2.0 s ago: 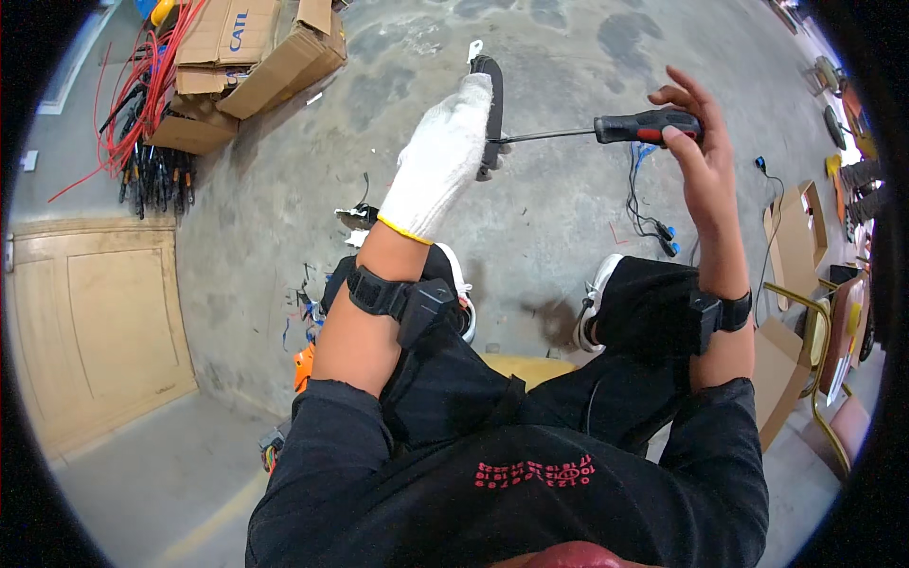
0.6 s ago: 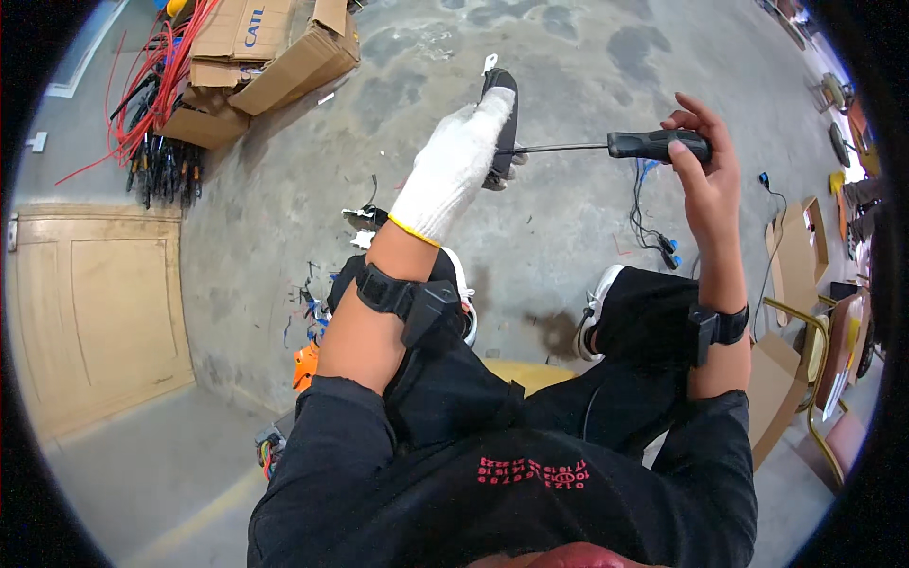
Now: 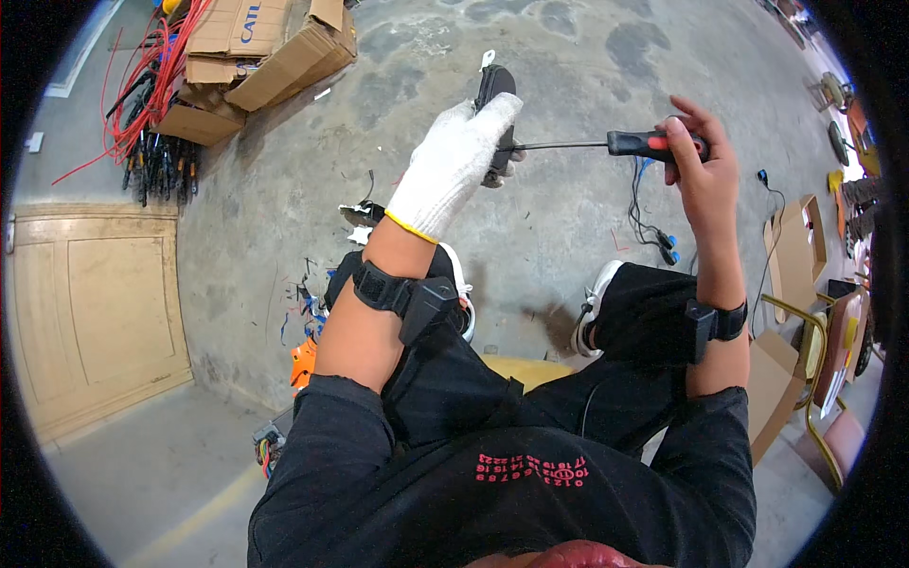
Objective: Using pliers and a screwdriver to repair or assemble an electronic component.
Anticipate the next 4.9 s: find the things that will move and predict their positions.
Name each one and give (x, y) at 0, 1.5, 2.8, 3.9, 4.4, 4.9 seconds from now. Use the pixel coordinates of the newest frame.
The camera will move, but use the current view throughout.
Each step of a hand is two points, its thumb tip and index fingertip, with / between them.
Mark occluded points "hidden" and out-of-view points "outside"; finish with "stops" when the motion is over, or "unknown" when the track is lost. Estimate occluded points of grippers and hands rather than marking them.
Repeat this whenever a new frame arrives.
black oval electronic module with metal tabs: (506, 132) (540, 146) (540, 116) (447, 71) (500, 73) (545, 101)
screwdriver with black and red handle: (625, 143) (586, 187) (594, 234) hidden (594, 179) (611, 221)
left hand: (516, 99)/(508, 136) (541, 119)/(539, 157) (550, 156)/(546, 145) (480, 78)/(492, 85) (524, 94)/(531, 71) (518, 86)/(565, 109)
right hand: (668, 126)/(666, 107) (555, 179)/(558, 169) (547, 182)/(557, 184) (543, 229)/(544, 235) (583, 135)/(593, 129) (575, 137)/(574, 127)

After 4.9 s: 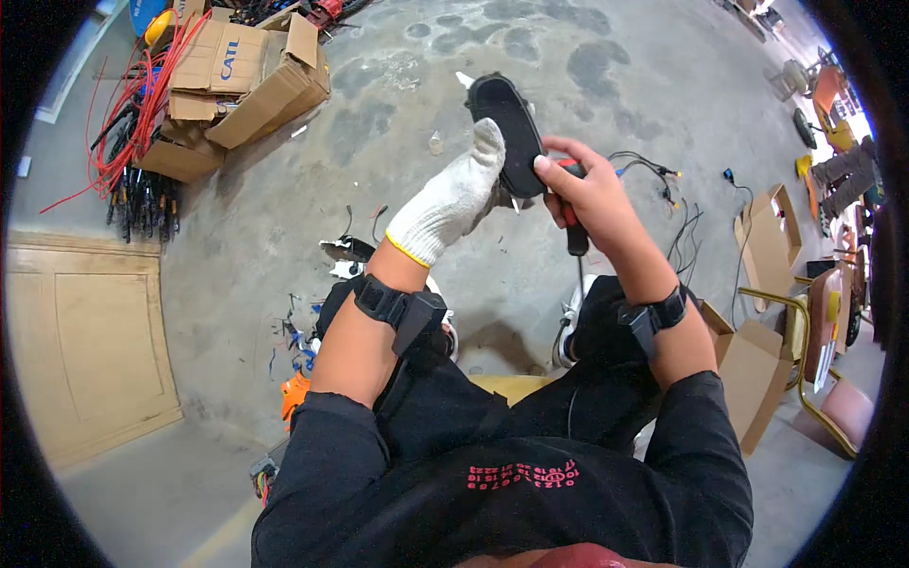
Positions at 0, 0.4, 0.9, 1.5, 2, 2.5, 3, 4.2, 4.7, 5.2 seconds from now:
black oval electronic module with metal tabs: (511, 136) (515, 157) (507, 166) (510, 186) (513, 189) (471, 136) (470, 198) (476, 182) (475, 180) (474, 195)
screwdriver with black and red handle: (577, 239) (587, 250) (617, 211) (634, 141) (626, 146) (584, 143) (572, 150) (585, 144) (577, 150) (576, 157)
left hand: (487, 126)/(529, 141) (456, 95)/(485, 100) (486, 103)/(523, 108) (489, 106)/(534, 146) (498, 108)/(535, 153) (504, 117)/(488, 132) (477, 109)/(478, 140) (471, 102)/(489, 132) (468, 102)/(484, 131) (477, 110)/(487, 138)
right hand: (539, 166)/(538, 157) (549, 184)/(542, 179) (623, 128)/(617, 142) (679, 114)/(681, 116) (671, 119)/(675, 120) (637, 119)/(627, 139) (620, 147)/(620, 116) (638, 132)/(629, 108) (625, 148)/(622, 119) (616, 147)/(612, 136)

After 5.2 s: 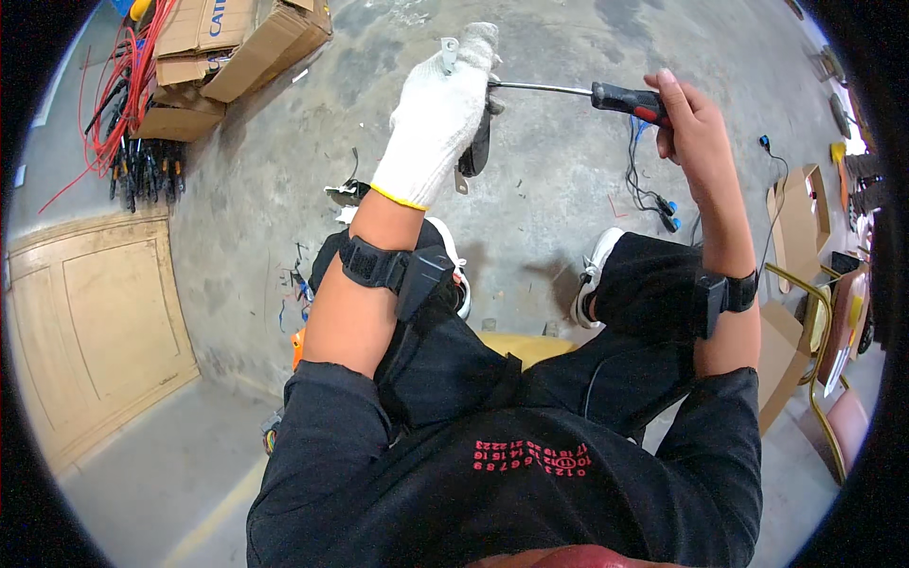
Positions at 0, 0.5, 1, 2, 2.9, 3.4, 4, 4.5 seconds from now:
screwdriver with black and red handle: (608, 97) (615, 85) (617, 85) (621, 86) (611, 95) (620, 85) (623, 90) (665, 114)
left hand: (481, 34)/(497, 69) (479, 31)/(496, 67) (479, 31)/(500, 68) (479, 30)/(501, 69) (478, 37)/(493, 74) (475, 33)/(501, 73) (469, 31)/(501, 73) (451, 29)/(503, 72)
right hand: (657, 90)/(651, 77) (666, 72)/(662, 53) (675, 78)/(670, 53) (689, 74)/(677, 43) (657, 89)/(651, 79) (685, 73)/(681, 45) (677, 75)/(671, 65) (727, 77)/(719, 65)

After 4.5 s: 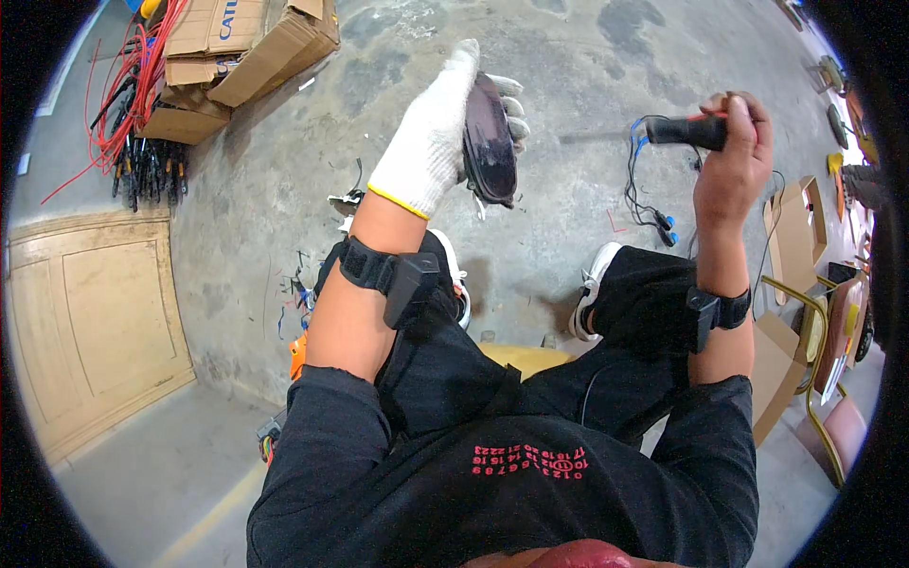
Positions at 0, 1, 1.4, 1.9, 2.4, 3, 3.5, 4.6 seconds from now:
black oval electronic module with metal tabs: (489, 138) (526, 169) (507, 156) (504, 137) (442, 164) (490, 132) (481, 138) (501, 147)
screwdriver with black and red handle: (662, 131) (589, 163) (611, 187) (562, 253) (502, 259) (581, 152) (651, 103) (646, 96)
left hand: (461, 46)/(509, 89) (538, 86)/(541, 136) (522, 77)/(532, 124) (479, 39)/(508, 65) (430, 70)/(453, 98) (460, 25)/(518, 50) (413, 28)/(507, 59) (460, 36)/(535, 79)
right hand: (721, 94)/(714, 82) (559, 159)/(563, 148) (571, 137)/(576, 130) (548, 215)/(551, 223) (491, 229)/(494, 239) (585, 120)/(586, 128) (700, 81)/(695, 81) (716, 92)/(718, 86)

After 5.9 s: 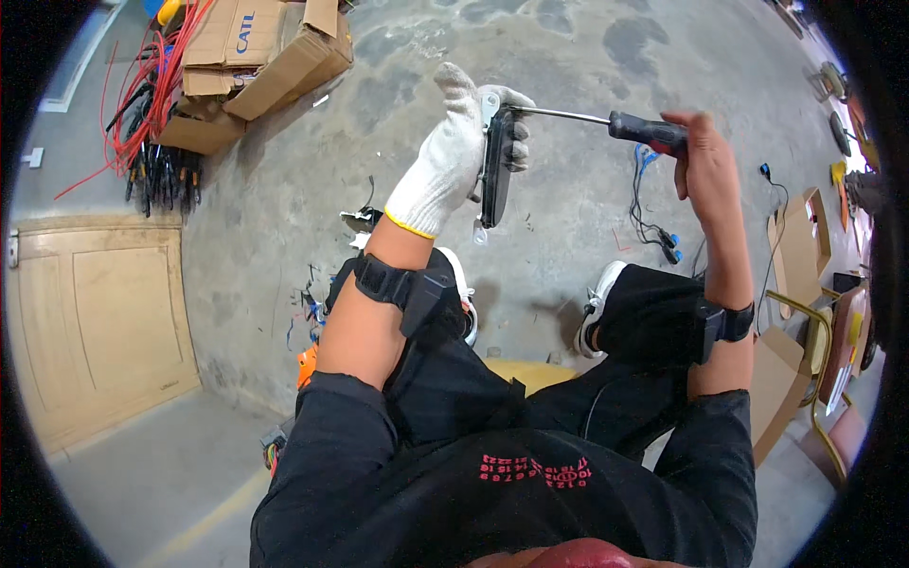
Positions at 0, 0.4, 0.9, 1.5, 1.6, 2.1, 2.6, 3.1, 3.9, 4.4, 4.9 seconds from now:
screwdriver with black and red handle: (626, 126) (625, 127) (626, 126) (619, 120) (614, 130) (621, 122) (622, 119) (611, 128) (618, 118) (622, 123) (662, 172)
left hand: (438, 66)/(527, 113) (440, 66)/(525, 113) (440, 65)/(524, 113) (438, 63)/(520, 108) (440, 65)/(516, 110) (441, 66)/(518, 114) (447, 64)/(516, 113) (441, 64)/(512, 114) (441, 66)/(515, 113) (447, 66)/(517, 112) (479, 71)/(530, 99)
right hand: (673, 125)/(666, 115) (671, 130)/(660, 118) (668, 125)/(664, 116) (701, 109)/(680, 84) (669, 113)/(653, 117) (684, 118)/(683, 82) (696, 118)/(681, 81) (660, 116)/(651, 105) (677, 113)/(669, 83) (675, 111)/(664, 101) (716, 110)/(708, 92)

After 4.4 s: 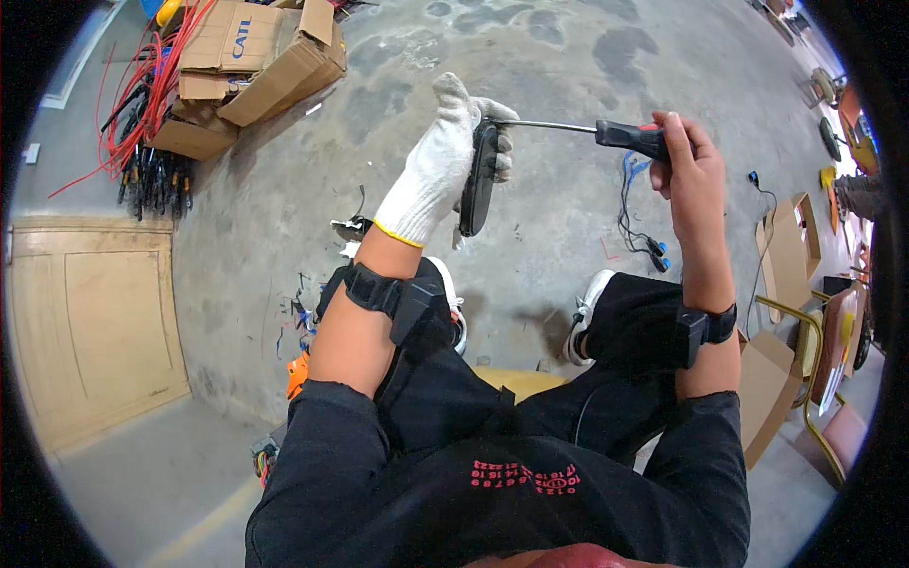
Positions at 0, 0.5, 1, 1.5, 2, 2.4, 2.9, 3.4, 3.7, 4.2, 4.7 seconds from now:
black oval electronic module with metal tabs: (479, 177) (502, 182) (544, 176) (541, 186) (541, 198) (545, 202) (542, 203) hidden hidden hidden hidden
screwdriver with black and red handle: (611, 133) (650, 181) (593, 236) (585, 243) (588, 247) (588, 249) (583, 257) (599, 257) (612, 260) stops
left hand: (441, 76)/(508, 122) (472, 81)/(521, 110) (532, 148)/(539, 95) (534, 146)/(550, 106) (542, 145)/(563, 111) (554, 120)/(550, 93) (559, 156)/(559, 111) (577, 180)/(551, 118) (565, 170)/(568, 131) (581, 164)/(598, 182) (581, 220)/(573, 156)
right hand: (663, 121)/(653, 111) (704, 120)/(697, 102) (554, 156)/(553, 160) (555, 162)/(554, 174) (563, 163)/(560, 174) (569, 165)/(566, 174) (565, 167)/(560, 175) (557, 177)/(555, 187) (567, 184)/(569, 196) (567, 217)/(577, 211) (567, 212)/(561, 206)

